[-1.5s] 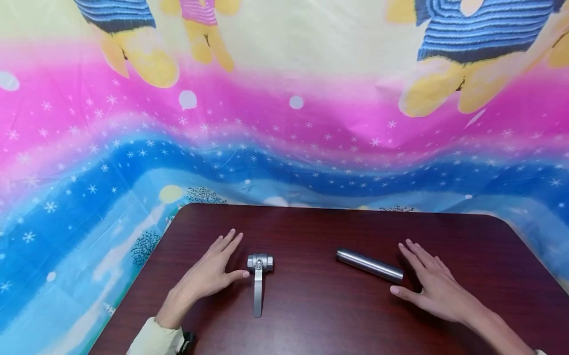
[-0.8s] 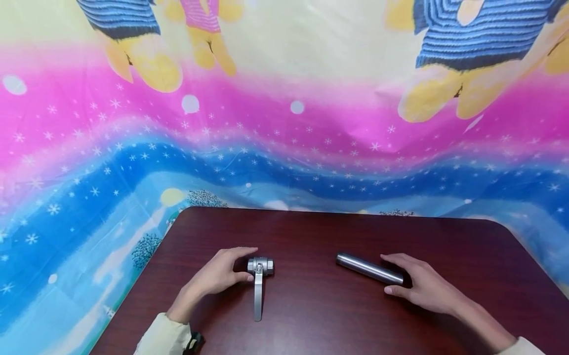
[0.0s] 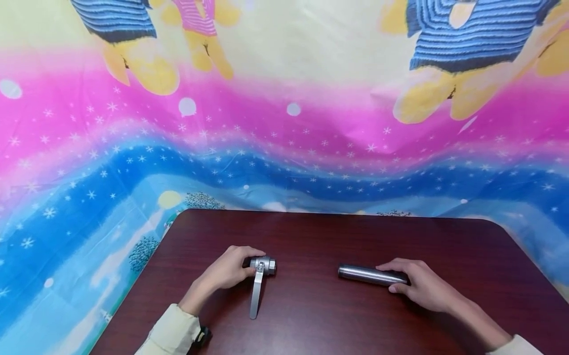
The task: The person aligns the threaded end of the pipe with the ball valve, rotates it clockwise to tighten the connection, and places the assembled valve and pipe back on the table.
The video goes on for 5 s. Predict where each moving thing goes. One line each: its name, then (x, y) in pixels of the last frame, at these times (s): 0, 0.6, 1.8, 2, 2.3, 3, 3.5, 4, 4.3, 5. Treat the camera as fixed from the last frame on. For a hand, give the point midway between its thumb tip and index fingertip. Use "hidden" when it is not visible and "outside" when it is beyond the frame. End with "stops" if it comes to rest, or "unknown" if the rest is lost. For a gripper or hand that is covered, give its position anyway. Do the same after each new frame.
steel ball valve with lever handle: (261, 267) (262, 268) (261, 262) (262, 257) (263, 253) (268, 247) (273, 243) (282, 242) (287, 240) (295, 236)
threaded steel pipe: (373, 275) (372, 276) (372, 275) (372, 270) (369, 265) (360, 255) (357, 251) (350, 246) (347, 244) (347, 238)
left hand: (263, 263) (264, 263) (263, 259) (263, 255) (265, 252) (271, 244) (277, 241) (285, 239) (291, 237) (298, 233)
right hand: (386, 278) (383, 279) (384, 272) (384, 270) (383, 263) (375, 256) (373, 252) (366, 246) (363, 244) (362, 238)

